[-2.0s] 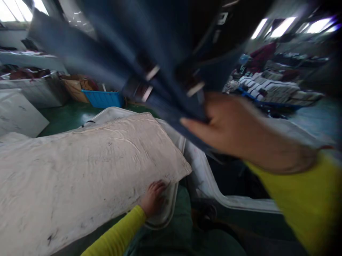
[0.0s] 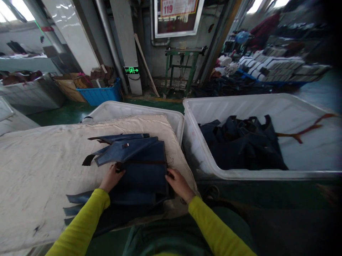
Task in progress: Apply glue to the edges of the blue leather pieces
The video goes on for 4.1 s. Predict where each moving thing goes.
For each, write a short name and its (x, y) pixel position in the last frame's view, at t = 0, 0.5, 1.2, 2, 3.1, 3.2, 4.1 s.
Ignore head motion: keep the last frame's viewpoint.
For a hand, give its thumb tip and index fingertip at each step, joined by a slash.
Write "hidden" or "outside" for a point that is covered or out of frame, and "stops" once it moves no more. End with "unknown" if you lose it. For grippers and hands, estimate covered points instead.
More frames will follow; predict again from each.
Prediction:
bunch of blue leather pieces: (136, 174) (136, 175) (132, 185) (132, 184) (129, 180) (129, 179) (126, 183)
left hand: (125, 170)/(122, 166) (127, 166)/(125, 164) (123, 178)/(122, 177) (125, 174)/(124, 173) (121, 166)/(119, 162) (121, 166)/(119, 162) (118, 171)/(117, 166)
right hand: (167, 176)/(165, 170) (162, 170)/(161, 167) (161, 169)/(160, 162) (161, 167)/(164, 163) (152, 172)/(153, 168) (152, 173)/(153, 167) (161, 172)/(161, 172)

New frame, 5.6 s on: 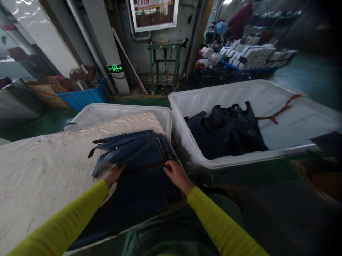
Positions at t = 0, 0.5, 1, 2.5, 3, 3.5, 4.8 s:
bunch of blue leather pieces: (136, 179) (136, 181) (166, 164) stops
left hand: (125, 174)/(125, 167) (123, 166)/(118, 173) (148, 152)/(148, 146) (144, 154)/(147, 148) unknown
right hand: (167, 167)/(166, 164) (160, 176)/(162, 167) (161, 176)/(162, 167) unknown

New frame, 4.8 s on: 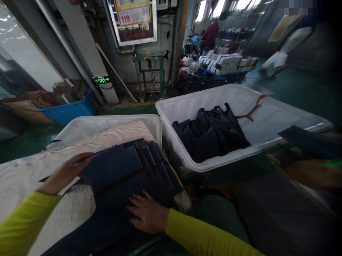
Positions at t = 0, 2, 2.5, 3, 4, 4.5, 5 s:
blue leather piece: (118, 186) (118, 174) (118, 174) (118, 174) (118, 174) (118, 174) hidden
bunch of blue leather pieces: hidden (184, 137) (185, 139) (206, 125) (81, 206) (88, 204) (68, 199)
left hand: (102, 161)/(103, 156) (130, 164)/(132, 156) stops

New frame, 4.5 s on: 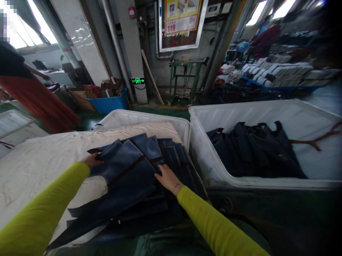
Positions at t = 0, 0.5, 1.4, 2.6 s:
bunch of blue leather pieces: (126, 178) (120, 167) (139, 171) (135, 170)
right hand: (156, 174)/(156, 167) (151, 168)/(154, 174) (164, 182)/(165, 179) (164, 184)/(166, 175)

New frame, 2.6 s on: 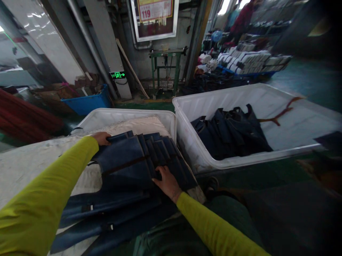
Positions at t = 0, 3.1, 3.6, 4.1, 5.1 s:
bunch of blue leather pieces: (123, 172) (154, 158) stops
bunch of blue leather pieces: hidden (106, 179) (111, 174) (111, 172) (112, 159)
left hand: (111, 143)/(112, 139) (117, 207)/(128, 193) (84, 161)/(83, 158) (98, 145)/(99, 144) (133, 164)/(134, 155)
right hand: (154, 180)/(155, 171) (135, 188)/(131, 183) (135, 188)/(132, 185) (132, 190)/(131, 190) (140, 170)/(142, 168)

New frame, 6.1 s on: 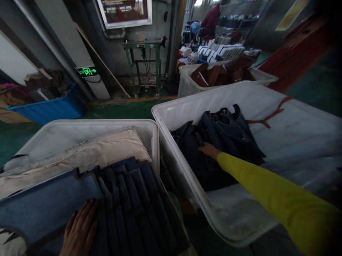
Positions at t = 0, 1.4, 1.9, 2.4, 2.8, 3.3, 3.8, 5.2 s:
blue leather piece: (198, 156) outside hidden hidden outside outside (36, 253) outside
left hand: (92, 225)/(95, 205) outside/(90, 241) unknown
right hand: (198, 145)/(199, 145) outside unknown

